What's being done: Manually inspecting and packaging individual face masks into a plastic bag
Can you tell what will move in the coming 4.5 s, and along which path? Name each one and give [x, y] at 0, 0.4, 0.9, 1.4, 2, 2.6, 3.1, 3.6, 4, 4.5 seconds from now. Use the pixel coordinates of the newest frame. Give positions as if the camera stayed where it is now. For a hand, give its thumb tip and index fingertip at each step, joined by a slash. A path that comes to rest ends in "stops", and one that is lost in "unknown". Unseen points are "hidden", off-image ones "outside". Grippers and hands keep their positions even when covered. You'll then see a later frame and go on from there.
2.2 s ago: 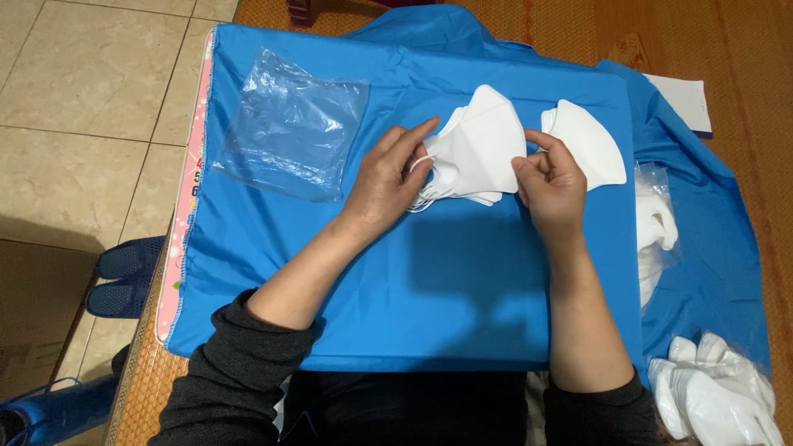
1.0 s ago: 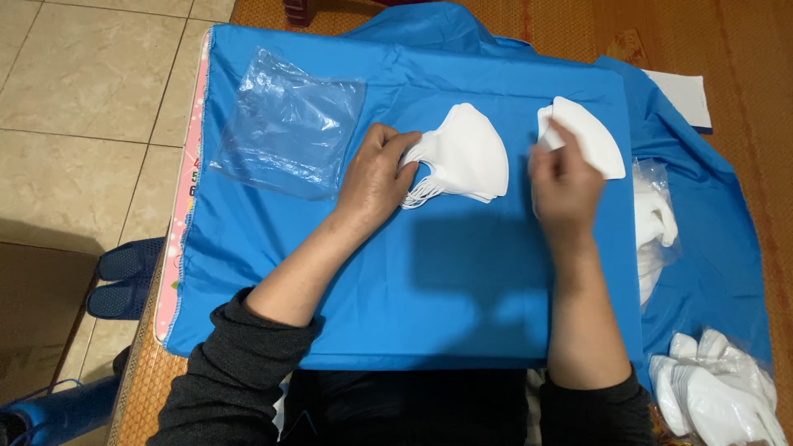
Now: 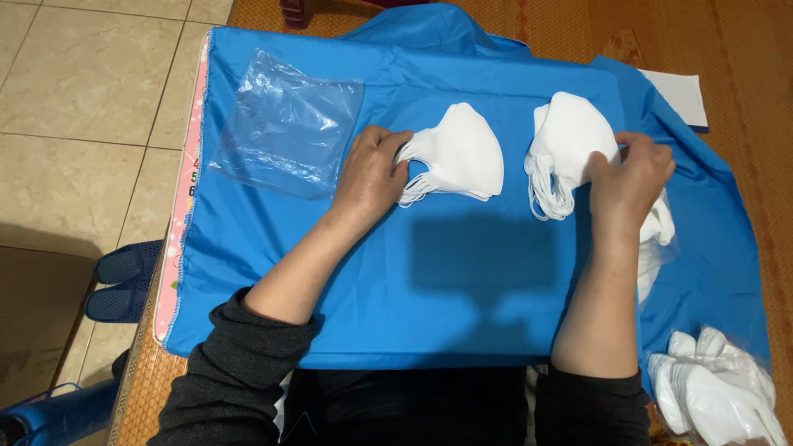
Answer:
white face mask: [576, 139] [586, 128] [573, 139] [570, 140] [588, 119] [479, 133] [458, 152] stops
left hand: [399, 163]/[408, 132] [422, 162]/[416, 126] [420, 159]/[415, 125] [420, 160]/[415, 126] [425, 157]/[418, 122] [416, 147]/[412, 98] [411, 178]/[408, 136] [413, 168]/[404, 132] [415, 160]/[404, 126] [415, 160]/[404, 125]
right hand: [602, 162]/[619, 138] [633, 142]/[635, 135] [603, 160]/[612, 134] [581, 160]/[612, 142] [627, 135]/[631, 136] [516, 151]/[531, 123] [490, 168]/[483, 151] [560, 140]/[560, 120] [576, 163]/[621, 126] [582, 167]/[611, 131]

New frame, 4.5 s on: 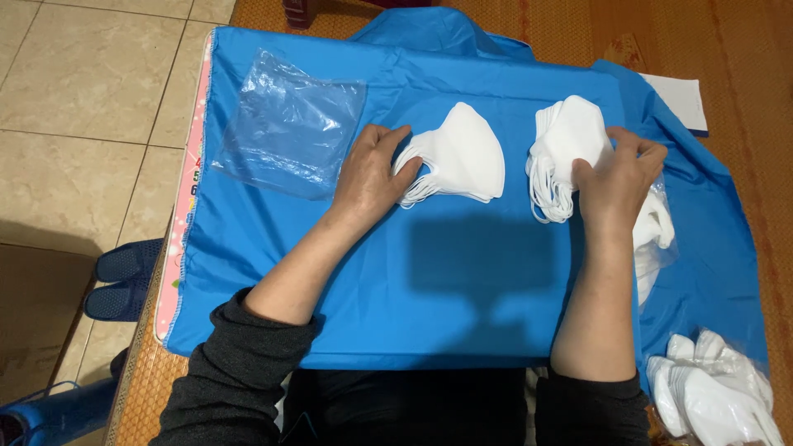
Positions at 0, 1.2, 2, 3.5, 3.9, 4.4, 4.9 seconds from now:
white face mask: [574, 141] [476, 142] [466, 150] [466, 150] [466, 150] [466, 150] hidden
white face mask: hidden [575, 138] [575, 138] [570, 133] [566, 136] [570, 123] [487, 130]
left hand: [417, 161]/[407, 125] [418, 157]/[424, 123] [411, 168]/[403, 134] [421, 165]/[403, 129] [422, 165]/[404, 128] [445, 173]/[433, 110] [422, 150]/[420, 104]
right hand: [583, 169]/[613, 133] [514, 158]/[526, 122] [521, 148]/[516, 136] [602, 152]/[606, 127] [593, 155]/[596, 143] [591, 143]/[609, 141] [519, 154]/[535, 120]

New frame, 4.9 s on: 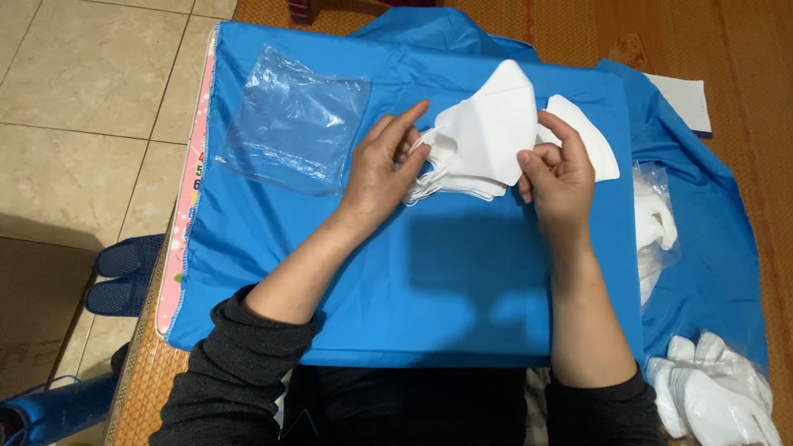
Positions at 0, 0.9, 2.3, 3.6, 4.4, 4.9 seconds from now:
white face mask: [491, 129] [464, 147] [469, 146] hidden hidden hidden
white face mask: [581, 138] [581, 138] [576, 139] [480, 137] [466, 148] [469, 146]
left hand: [425, 148]/[424, 101] [409, 168]/[409, 123] [420, 154]/[405, 110] [421, 150]/[428, 118] [410, 166]/[415, 138] [421, 160]/[414, 125]
right hand: [522, 153]/[538, 119] [497, 165]/[496, 143] [584, 160]/[620, 122] [518, 156]/[531, 119] [498, 167]/[494, 150] [583, 143]/[589, 121]

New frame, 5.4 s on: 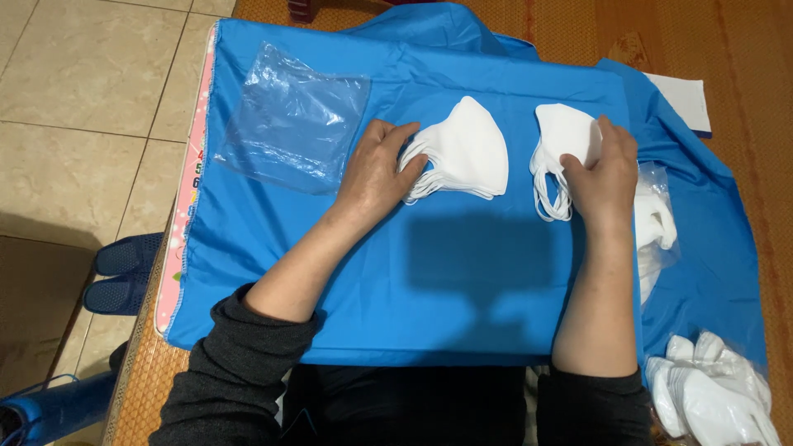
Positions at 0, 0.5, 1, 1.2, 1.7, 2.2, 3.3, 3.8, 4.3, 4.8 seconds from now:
white face mask: [567, 140] [571, 139] [569, 120] [556, 120] [497, 127] [474, 141] [470, 147] stops
white face mask: hidden hidden hidden hidden [576, 141] [576, 141] [576, 141] [570, 139] [569, 144] [553, 130]
left hand: [421, 158]/[416, 126] [422, 159]/[417, 128] [430, 158]/[422, 124] [435, 155]/[425, 122] [454, 173]/[451, 111] [419, 149]/[427, 119] [420, 157]/[418, 123] [419, 151]/[418, 119] [419, 152]/[419, 119] [432, 152]/[429, 115]
right hand: [566, 159]/[605, 120] [584, 155]/[614, 123] [606, 133]/[608, 129] [591, 132]/[593, 132] [525, 153]/[528, 135] [508, 157]/[514, 126] [584, 154]/[609, 125] [575, 157]/[622, 124] [599, 158]/[604, 139] [588, 138]/[596, 136]

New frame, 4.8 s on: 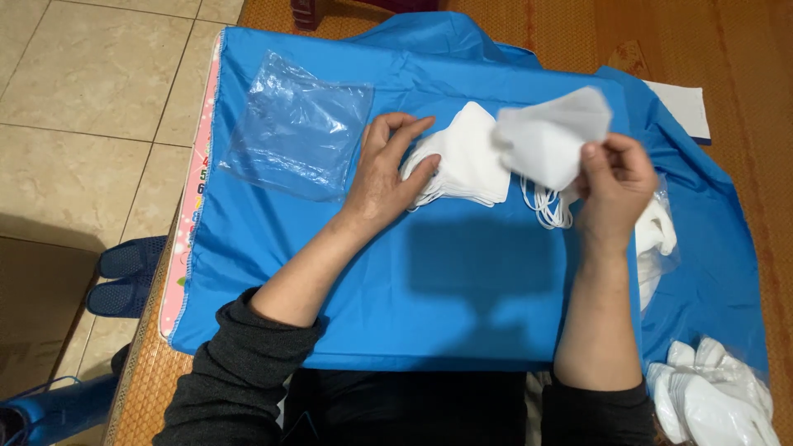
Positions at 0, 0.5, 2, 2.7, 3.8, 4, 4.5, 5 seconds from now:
white face mask: [554, 136] [496, 147] [467, 147] stops
white face mask: hidden [574, 145] [574, 145] [569, 144] [566, 144] [563, 144] [557, 149] [541, 147]
left hand: [434, 158]/[431, 121] [446, 169]/[448, 115] [425, 160]/[423, 129] [424, 157]/[424, 128] [425, 157]/[426, 129] [425, 157]/[426, 130] [425, 158]/[425, 131] [428, 165]/[429, 136]
right hand: [589, 144]/[596, 143] [533, 156]/[539, 131] [593, 151]/[605, 125] [572, 168]/[598, 156] [575, 167]/[604, 139] [570, 166]/[598, 143] [592, 156]/[597, 139] [574, 149]/[575, 145]

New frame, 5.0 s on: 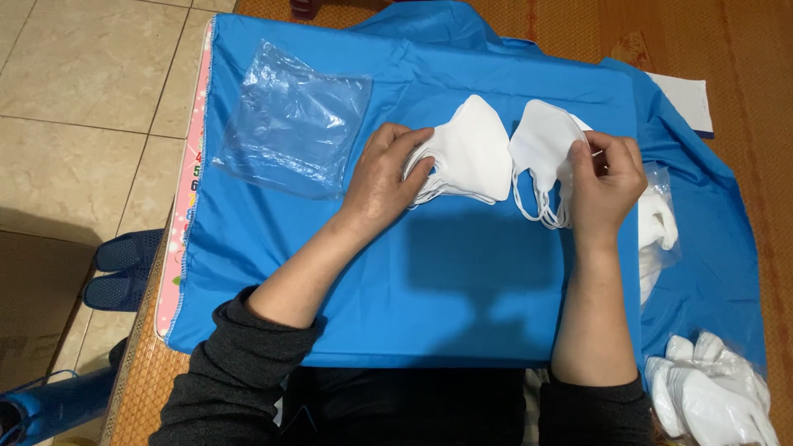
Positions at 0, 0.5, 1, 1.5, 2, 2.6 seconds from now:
white face mask: [546, 142] [544, 170] [498, 154] [481, 151] stops
left hand: [430, 161]/[430, 130] [457, 186]/[454, 131] [454, 178]/[461, 147] [420, 157]/[431, 124] [416, 170]/[421, 133] [424, 158]/[415, 122]
right hand: [580, 144]/[581, 139] [582, 162]/[584, 156] [530, 162]/[529, 164] [522, 153]/[530, 133] [510, 155]/[505, 142] [586, 158]/[632, 123]

